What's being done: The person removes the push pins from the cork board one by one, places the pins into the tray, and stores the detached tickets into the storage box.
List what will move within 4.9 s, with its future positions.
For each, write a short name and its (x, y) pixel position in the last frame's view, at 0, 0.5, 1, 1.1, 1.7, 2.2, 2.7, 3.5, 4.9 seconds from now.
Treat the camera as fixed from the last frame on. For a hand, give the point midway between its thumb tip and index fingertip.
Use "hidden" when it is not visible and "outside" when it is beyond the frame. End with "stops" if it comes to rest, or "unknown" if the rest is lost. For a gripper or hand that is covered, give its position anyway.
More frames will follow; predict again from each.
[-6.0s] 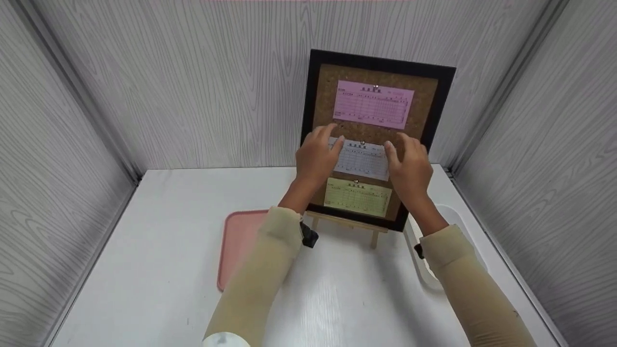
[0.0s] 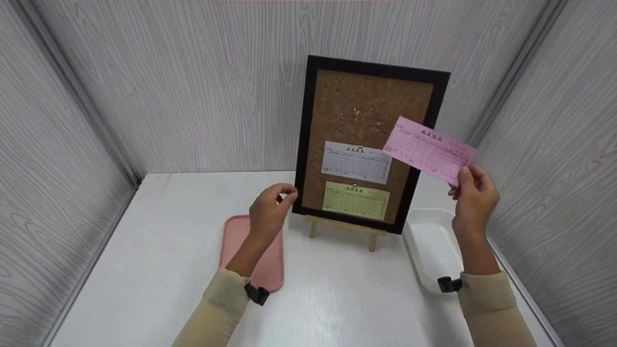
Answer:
pink ticket: hidden (455, 201) (458, 228) (457, 230) (447, 234) (442, 243) (436, 248) (447, 257) (447, 257)

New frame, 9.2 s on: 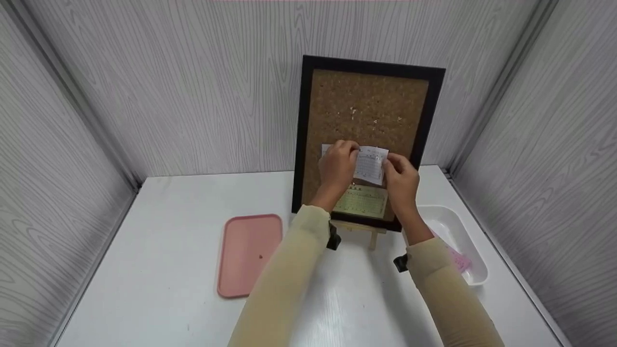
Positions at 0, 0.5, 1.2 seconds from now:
left hand: (355, 145) (350, 151) (316, 176)

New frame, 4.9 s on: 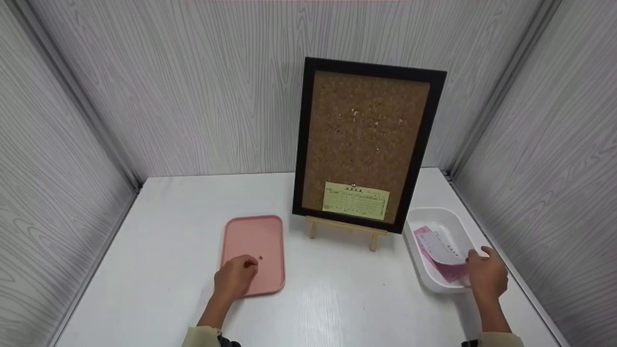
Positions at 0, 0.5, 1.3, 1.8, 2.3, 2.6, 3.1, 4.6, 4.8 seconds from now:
white ticket: (443, 250) (446, 262) stops
left hand: (253, 260) (256, 252) (293, 214) (320, 196) (340, 186) (346, 183) (351, 182) stops
right hand: (474, 243) (465, 236) (415, 217) (396, 206) (389, 197) (387, 194) (383, 192) stops

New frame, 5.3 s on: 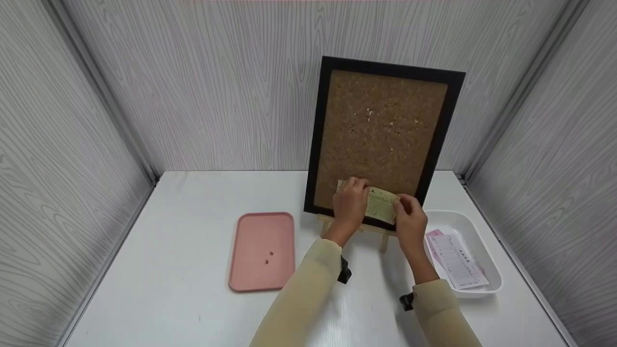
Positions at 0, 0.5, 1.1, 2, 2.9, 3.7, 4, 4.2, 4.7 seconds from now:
yellow-green ticket: (374, 203) (374, 204) (373, 204) (379, 206) (438, 232) (457, 246) (459, 251) (457, 252) (454, 256)
metal push pin: (367, 185) hidden hidden hidden hidden hidden hidden hidden (263, 254)
left hand: (366, 181) (365, 183) (365, 186) (317, 212) (259, 240) (261, 246) stops
right hand: (391, 194) (392, 194) (390, 194) (408, 201) (470, 233) (488, 248) stops

